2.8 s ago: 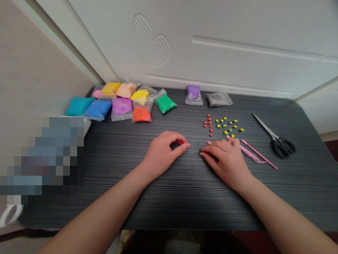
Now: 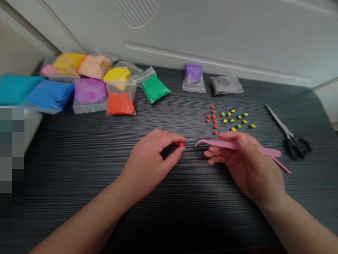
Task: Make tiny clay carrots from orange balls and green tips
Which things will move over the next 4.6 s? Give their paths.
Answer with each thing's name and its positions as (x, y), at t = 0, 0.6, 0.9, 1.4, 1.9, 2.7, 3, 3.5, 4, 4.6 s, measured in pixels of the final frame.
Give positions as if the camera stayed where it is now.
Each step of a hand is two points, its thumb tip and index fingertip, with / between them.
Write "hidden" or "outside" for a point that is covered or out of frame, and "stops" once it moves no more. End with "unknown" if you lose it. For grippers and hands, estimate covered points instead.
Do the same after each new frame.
pink tweezers: (238, 147) (255, 153) (255, 151) (259, 150) (258, 156) (245, 158) (253, 151) (243, 148) stops
right hand: (238, 136)/(222, 139) (230, 148)/(224, 148) (226, 150)/(223, 142) (223, 155)/(220, 152) (221, 155)/(220, 150) (212, 159)/(212, 154) (217, 156)/(215, 151) (214, 156)/(212, 153) (213, 155)/(211, 153) (211, 156)/(212, 156)

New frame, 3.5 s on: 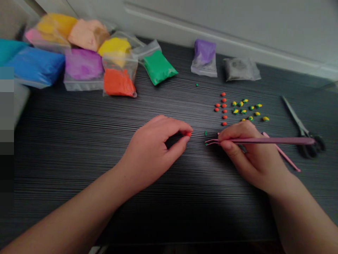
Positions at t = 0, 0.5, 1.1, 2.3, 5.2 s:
pink tweezers: (260, 140) (259, 140) (258, 141) (262, 205) hidden
small orange clay ball: (189, 134) (189, 135) (189, 135) (200, 148) (205, 151)
left hand: (187, 138)/(191, 134) (187, 139)/(192, 135) (188, 140)/(191, 135) (200, 154)/(200, 148) (203, 155)/(206, 150)
right hand: (223, 148)/(221, 145) (222, 147)/(220, 144) (220, 148)/(221, 147) (216, 172)/(221, 173) unknown

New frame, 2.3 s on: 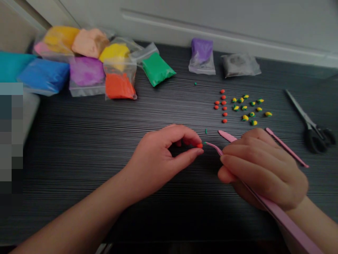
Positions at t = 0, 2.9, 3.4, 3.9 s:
pink tweezers: (264, 201) hidden hidden (278, 158)
tiny green clay tip: (205, 143) hidden hidden (210, 151)
left hand: (201, 152)/(200, 146) (203, 153)/(206, 147) stops

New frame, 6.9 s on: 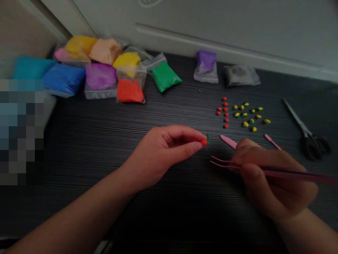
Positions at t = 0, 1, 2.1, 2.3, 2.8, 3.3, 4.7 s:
pink tweezers: (277, 174) (227, 216) (227, 219) (228, 220) (228, 220) (230, 217) (239, 138)
small orange clay ball: (204, 143) (216, 117) (216, 120) stops
left hand: (201, 146)/(207, 140) (219, 119)/(220, 116) (220, 122)/(220, 118) (219, 120)/(217, 117) (220, 121)/(218, 119) (219, 119)/(217, 118) (198, 128)/(199, 129)
right hand: (237, 176)/(238, 176) (217, 219)/(211, 199) (217, 218)/(214, 199) (217, 220)/(215, 200) (218, 219)/(214, 199) (221, 217)/(214, 198) (246, 142)/(241, 143)

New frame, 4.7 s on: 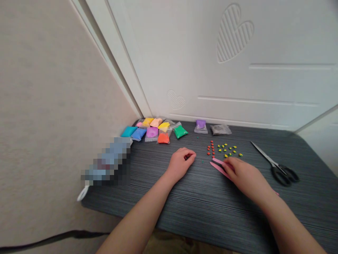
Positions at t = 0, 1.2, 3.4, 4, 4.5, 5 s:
pink tweezers: (222, 164) (224, 166) (222, 165) (221, 164) (223, 166) (227, 169)
bag of orange clay: (164, 138) (164, 138) (164, 138) (164, 138) (169, 137) (194, 150)
right hand: (225, 165)/(226, 168) (228, 168)/(230, 171) (226, 169)/(228, 171) (227, 169)/(228, 172) (226, 169)/(228, 172) (210, 154)/(205, 157)

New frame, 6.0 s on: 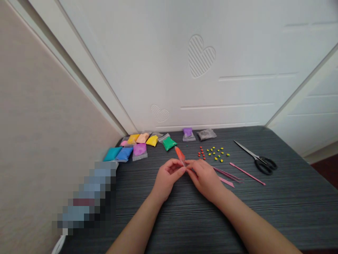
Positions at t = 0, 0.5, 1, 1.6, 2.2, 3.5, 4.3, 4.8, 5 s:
bag of orange clay: (181, 156) (178, 158) (177, 158) (176, 159) (181, 159) (183, 162) (183, 171) (185, 173) (185, 173)
left hand: (185, 169)/(183, 166) (182, 168)/(183, 165) (182, 168)/(183, 166) (181, 169)/(185, 170) (185, 175)/(188, 177) (176, 161)/(180, 161) (178, 165)/(182, 163) (182, 167)/(183, 166) (182, 167)/(183, 166)
right hand: (189, 171)/(185, 172) (186, 174)/(183, 170) (188, 172)/(182, 168) (186, 173)/(179, 168) (188, 171)/(185, 170) (194, 165)/(190, 164) (191, 171)/(185, 164) (190, 174)/(185, 168) (190, 175)/(186, 170)

